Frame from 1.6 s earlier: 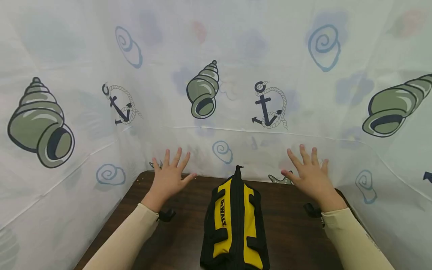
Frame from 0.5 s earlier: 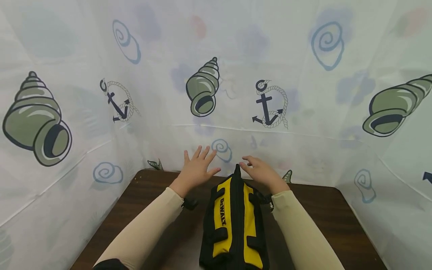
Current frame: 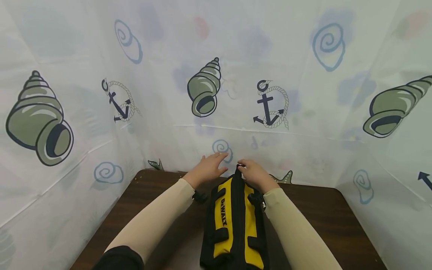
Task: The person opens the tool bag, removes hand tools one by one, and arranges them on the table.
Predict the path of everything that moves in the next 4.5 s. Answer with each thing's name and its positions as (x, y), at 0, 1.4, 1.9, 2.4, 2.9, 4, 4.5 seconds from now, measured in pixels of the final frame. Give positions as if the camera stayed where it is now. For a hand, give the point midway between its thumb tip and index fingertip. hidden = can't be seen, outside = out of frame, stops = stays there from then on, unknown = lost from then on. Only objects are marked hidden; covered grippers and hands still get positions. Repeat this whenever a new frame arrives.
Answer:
left hand: (223, 161) (228, 169) (229, 168) (228, 167) (229, 167) (233, 174) (231, 200)
right hand: (232, 165) (236, 178) (235, 195) (237, 218) (237, 250) (232, 256) (240, 221)

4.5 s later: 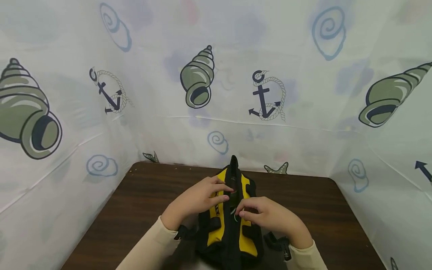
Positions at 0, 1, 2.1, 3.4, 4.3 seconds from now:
left hand: (224, 194) (205, 191) (197, 187) (199, 191) (199, 191)
right hand: (232, 216) (249, 198) (255, 193) (234, 190) (218, 179)

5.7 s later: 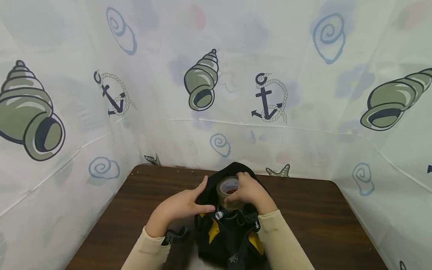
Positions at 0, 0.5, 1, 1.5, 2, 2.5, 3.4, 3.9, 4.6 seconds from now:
roll of clear packing tape: (230, 192) (234, 187) (238, 184) (245, 180) (266, 179) (285, 178) (288, 190) (286, 195) (283, 190)
right hand: (225, 187) (228, 182) (233, 179) (240, 177) (261, 176) (280, 174) (284, 185) (282, 191) (281, 189)

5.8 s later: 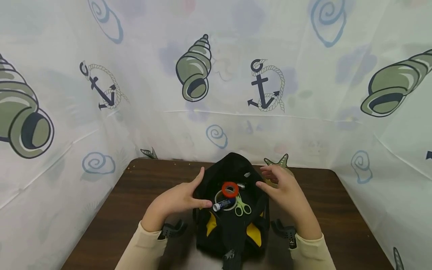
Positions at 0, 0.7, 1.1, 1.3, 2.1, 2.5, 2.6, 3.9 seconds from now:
small orange tape roll: (230, 190) (230, 190) (230, 190) (230, 190) (227, 188) (228, 187) (228, 186) (256, 168)
right hand: (253, 176) (224, 173) (217, 179) (218, 182) (220, 190) (221, 189) (220, 189) (252, 169)

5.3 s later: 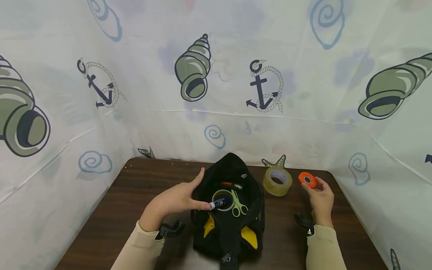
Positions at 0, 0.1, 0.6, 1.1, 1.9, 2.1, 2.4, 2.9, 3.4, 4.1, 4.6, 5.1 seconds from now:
small orange tape roll: (308, 179) (306, 182) (301, 189) stops
right hand: (302, 180) (302, 181) (298, 188) (296, 189) (299, 188) (299, 187) (299, 179) (295, 167) (276, 167) (242, 178) (213, 185) (213, 195)

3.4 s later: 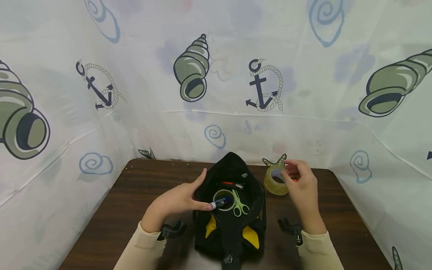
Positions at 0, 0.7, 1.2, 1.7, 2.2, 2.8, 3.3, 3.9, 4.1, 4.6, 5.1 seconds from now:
blue and white marker: (221, 202) (221, 202) (221, 202) (221, 202) (220, 205) (217, 197) (224, 190) (239, 182) (249, 179) (281, 172) (311, 169)
right hand: (277, 166) (242, 178) (213, 185) (213, 195) (217, 206) (215, 199) (217, 193) (237, 182) (247, 181) (280, 176) (308, 174)

